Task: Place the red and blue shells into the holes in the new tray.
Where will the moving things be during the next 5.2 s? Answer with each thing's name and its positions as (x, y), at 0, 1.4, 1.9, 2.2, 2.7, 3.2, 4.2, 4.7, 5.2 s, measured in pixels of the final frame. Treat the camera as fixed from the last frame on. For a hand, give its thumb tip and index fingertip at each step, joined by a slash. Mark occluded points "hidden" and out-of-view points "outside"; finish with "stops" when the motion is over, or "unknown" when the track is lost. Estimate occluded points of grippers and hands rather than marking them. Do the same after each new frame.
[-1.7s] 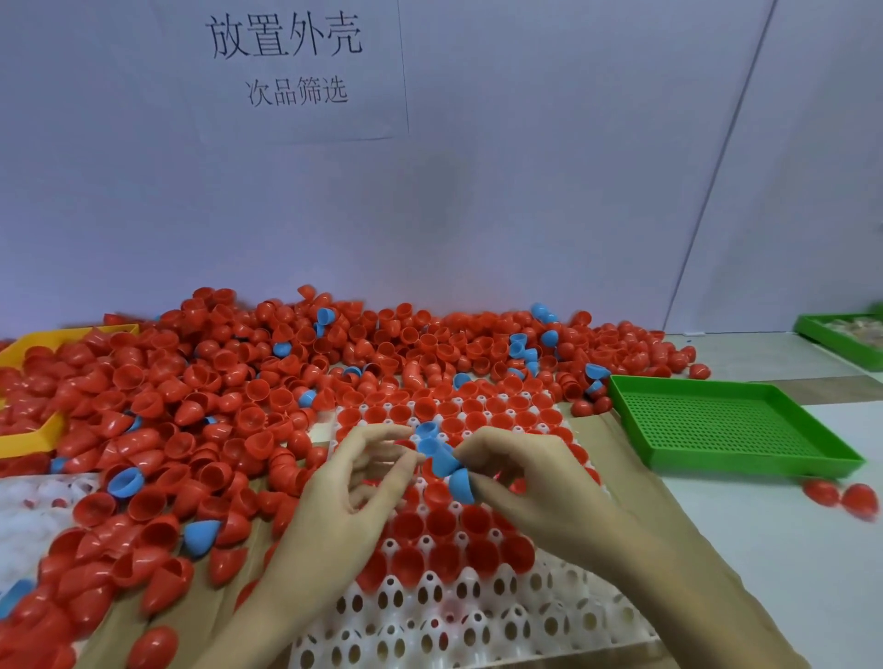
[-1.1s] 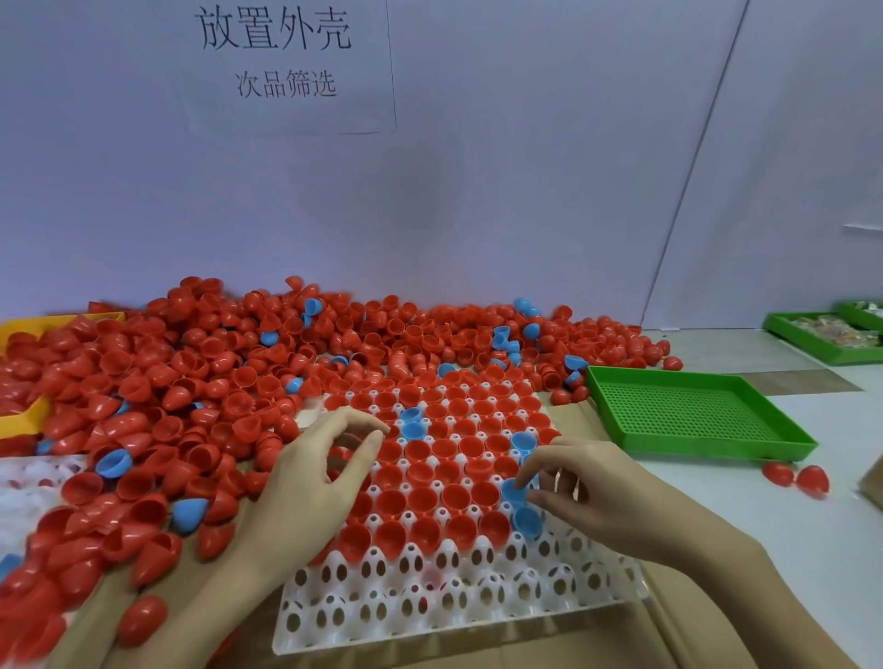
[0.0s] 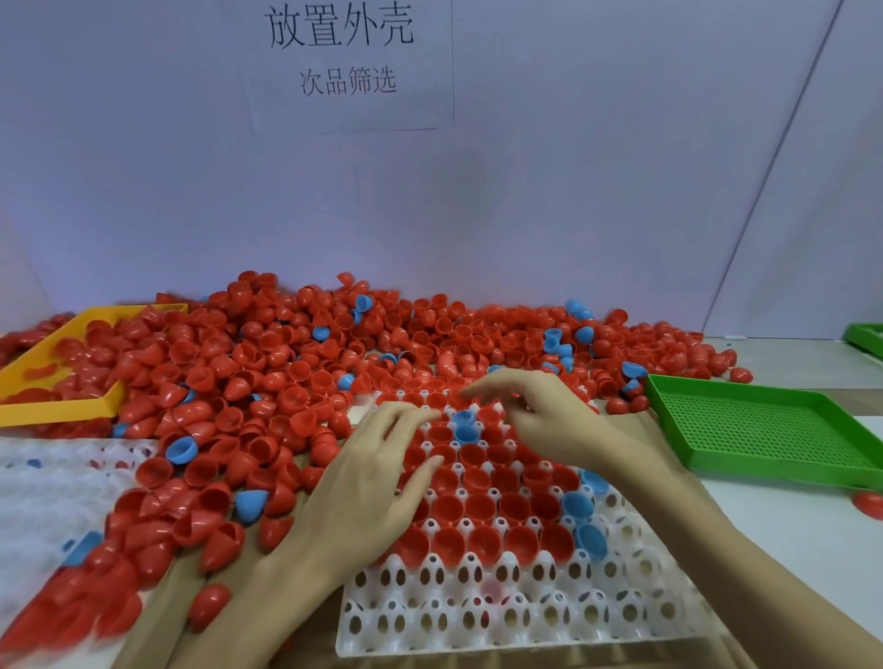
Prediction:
red plastic shell pair: hidden hidden (547, 352) (517, 394) (481, 445) (478, 442) (472, 469) (468, 461) (471, 456)
left hand: (441, 456)/(445, 412) (390, 440)/(397, 426) (396, 446)/(404, 432) (422, 450)/(431, 430) (477, 470)/(468, 418) (464, 461)/(460, 423) (467, 457)/(467, 460) (450, 455)/(446, 448) (458, 453)/(452, 415)
right hand: (517, 395)/(463, 387) (538, 350)/(523, 339) (550, 335)/(545, 330) (524, 397)/(521, 357) (496, 473)/(488, 389) (500, 467)/(484, 425) (498, 431)/(467, 448) (469, 479)/(448, 440) (491, 452)/(462, 444)

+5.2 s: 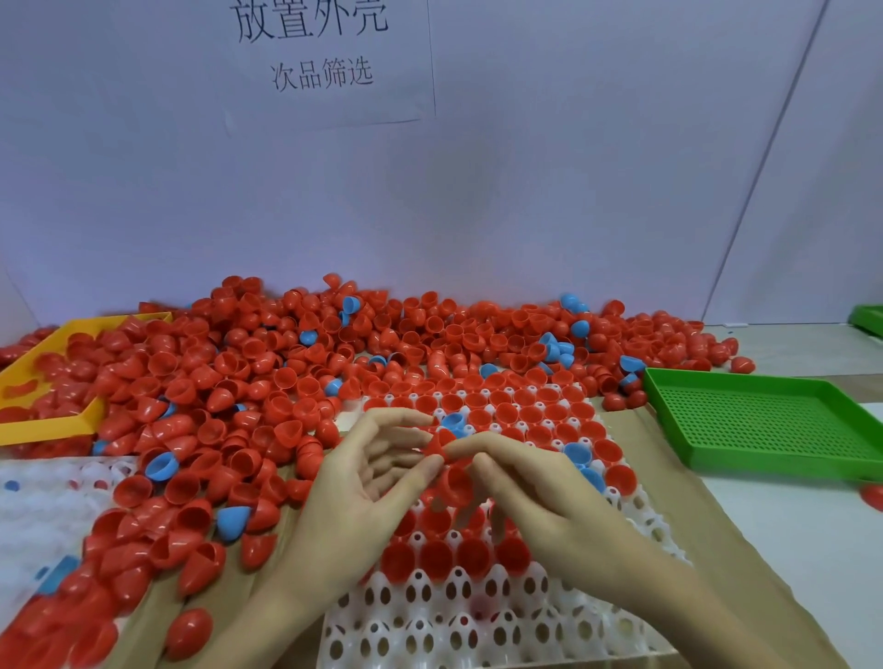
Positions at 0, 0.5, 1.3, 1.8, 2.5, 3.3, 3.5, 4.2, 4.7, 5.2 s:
red plastic shell pair: (453, 469) (578, 443) (618, 534) (610, 533) stops
red plastic shell pair: hidden hidden hidden hidden hidden (483, 370) (465, 447) (479, 341) (435, 445) (455, 462)
left hand: (440, 466)/(433, 425) (517, 603)/(523, 501) (500, 585)/(507, 512) (419, 475)/(423, 470) (404, 474)/(400, 477) (401, 456)/(406, 451) (452, 484)/(438, 415) (389, 439)/(398, 438) (423, 464)/(424, 424) (444, 473)/(441, 439)
right hand: (474, 463)/(445, 455) (582, 438)/(568, 440) (598, 522)/(599, 513) (575, 425)/(589, 462) (492, 341)/(474, 305) (496, 374)/(489, 335) (485, 440)/(474, 386) (477, 338)/(488, 308) (462, 457)/(446, 418) (482, 468)/(470, 438)

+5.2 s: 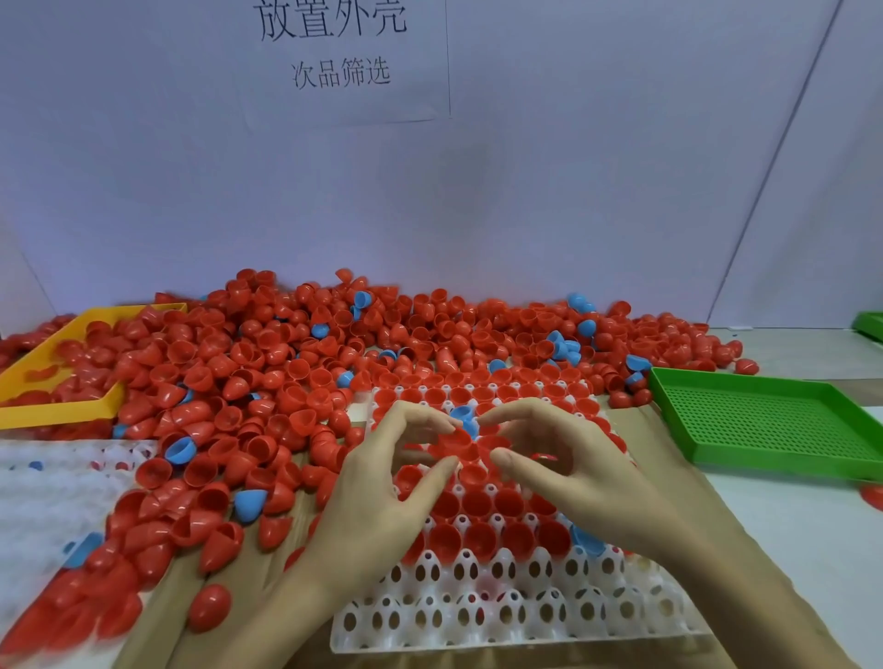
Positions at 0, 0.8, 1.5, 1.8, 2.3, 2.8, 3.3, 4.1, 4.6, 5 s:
red plastic shell pair: (470, 447) (467, 451) (611, 445) (661, 502) (665, 526) (649, 521) stops
red plastic shell pair: hidden hidden hidden hidden hidden hidden (474, 334) (457, 438) (455, 437) (472, 441)
left hand: (457, 460)/(455, 427) (460, 441)/(477, 490) (427, 442)/(427, 477) (426, 445)/(425, 473) (424, 444)/(423, 476) (392, 422)/(389, 449) (386, 424)/(380, 444) (463, 468)/(434, 398) (451, 462)/(435, 405) (459, 462)/(460, 431)
right hand: (494, 455)/(482, 427) (473, 471)/(468, 446) (621, 446)/(605, 436) (662, 498)/(646, 495) (650, 513)/(639, 516) (510, 350)/(497, 333) (494, 334)/(472, 311) (484, 435)/(468, 400) (479, 455)/(466, 403) (497, 420)/(472, 412)

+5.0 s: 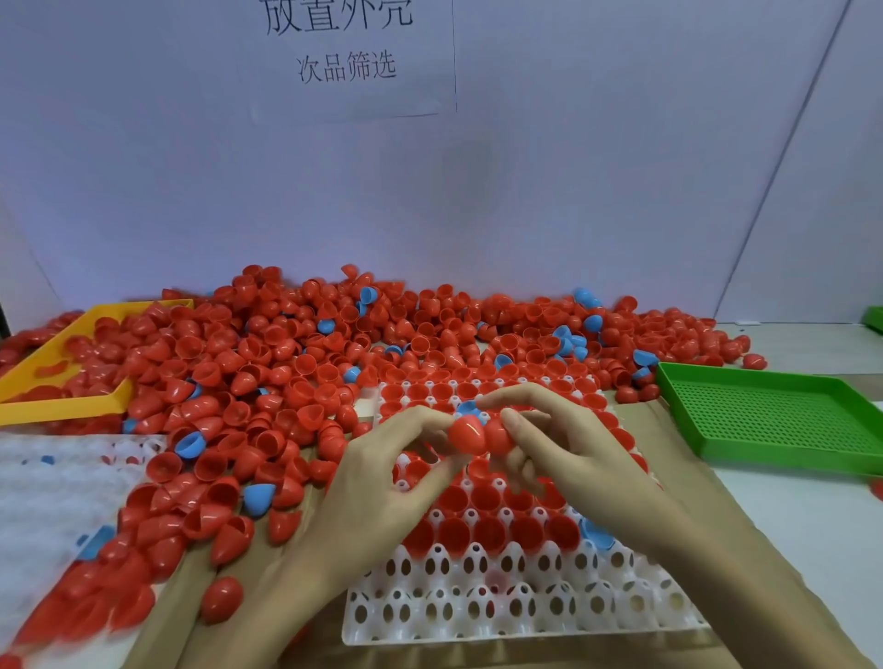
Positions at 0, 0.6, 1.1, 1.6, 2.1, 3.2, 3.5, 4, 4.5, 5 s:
red plastic shell pair: (481, 436) (464, 434) (459, 454) (373, 602) (378, 597) stops
red plastic shell pair: hidden hidden hidden hidden hidden hidden hidden hidden (285, 378) (404, 412)
left hand: (468, 457)/(470, 426) (452, 433)/(454, 415) (454, 469)/(463, 436) (385, 595)/(373, 576) (395, 530)/(374, 529) (300, 417)/(293, 379) (310, 393)/(293, 384) (323, 401)/(314, 371) (296, 382)/(293, 380) (413, 401)/(428, 404)
right hand: (507, 414)/(481, 406) (475, 456)/(461, 422) (438, 500)/(447, 474) (482, 461)/(459, 458) (485, 462)/(461, 467) (488, 459)/(465, 466) (488, 458)/(464, 465) (487, 461)/(461, 469) (488, 459)/(465, 468) (452, 481)/(448, 406)

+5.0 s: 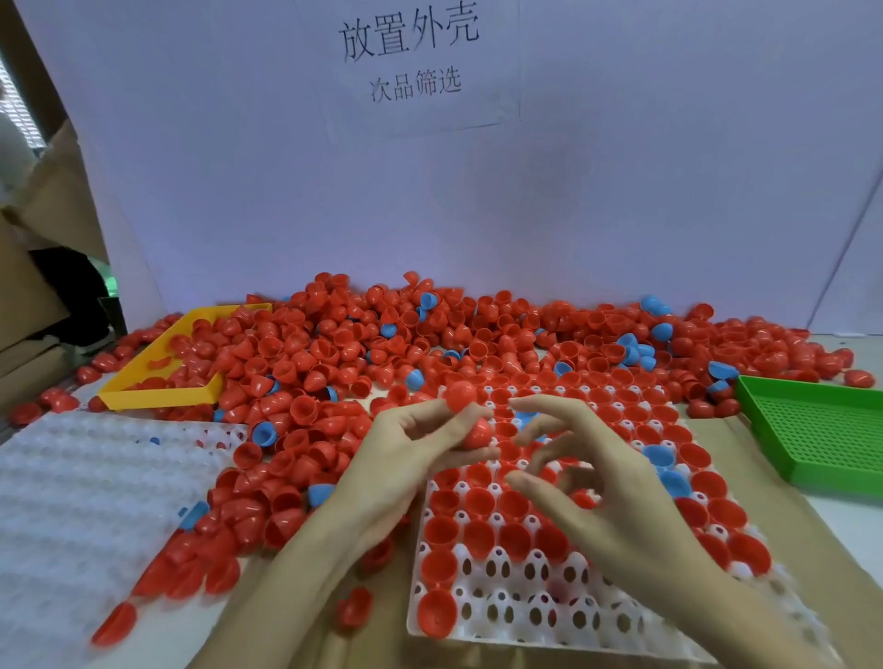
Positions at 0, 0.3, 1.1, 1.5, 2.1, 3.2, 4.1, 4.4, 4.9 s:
red plastic shell pair: (468, 415) (517, 436) (347, 391) hidden hidden hidden hidden hidden hidden
red plastic shell pair: hidden hidden hidden hidden (420, 350) (524, 430) (522, 466) (498, 540) (483, 599)
left hand: (477, 405)/(491, 409) (516, 442)/(531, 442) (375, 384)/(359, 377) (366, 356)/(356, 337) (435, 373)/(413, 320) (511, 443)/(504, 392) (510, 434)/(495, 482) (431, 389)/(455, 451) (434, 396)/(456, 457)
right hand: (516, 485)/(513, 411) (519, 478)/(525, 446) (563, 445)/(550, 427) (565, 445)/(547, 439) (577, 434)/(557, 427) (544, 448)/(536, 411) (541, 478)/(531, 438) (500, 530)/(488, 525) (476, 600)/(472, 579)

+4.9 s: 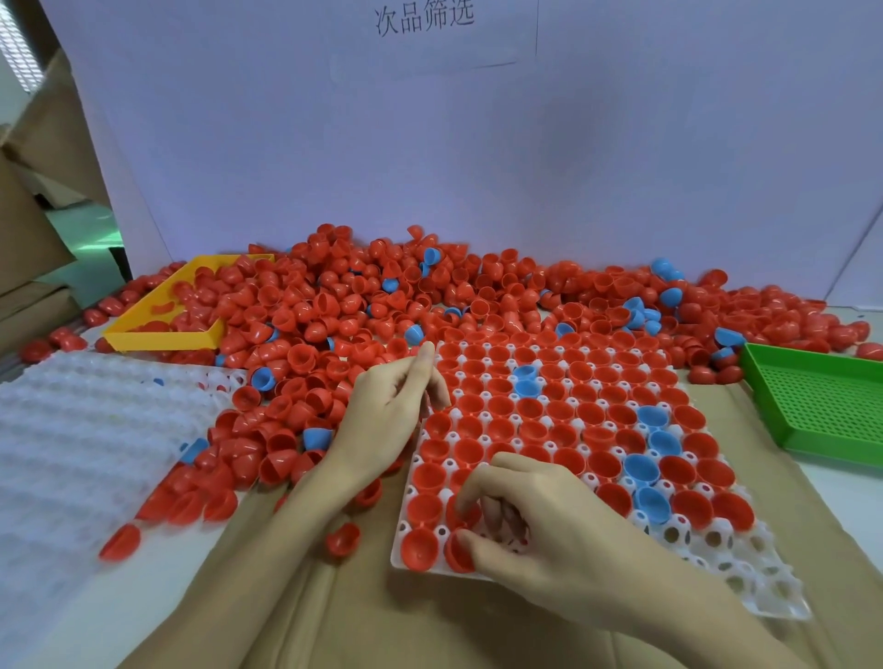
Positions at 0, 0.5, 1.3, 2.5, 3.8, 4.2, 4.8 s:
red plastic shell pair: hidden hidden (470, 293) (542, 385) (511, 408) (508, 458) (503, 544)
left hand: (427, 345)/(446, 406) (437, 357)/(448, 410) (475, 295)/(476, 282) (531, 411)/(514, 374) (501, 409)/(516, 388) unknown
right hand: (455, 536)/(453, 518) (457, 535)/(458, 524) (521, 425)/(518, 442) (548, 402)/(538, 363) (538, 407)/(524, 392) (576, 378)/(561, 355) (575, 379)/(558, 359)

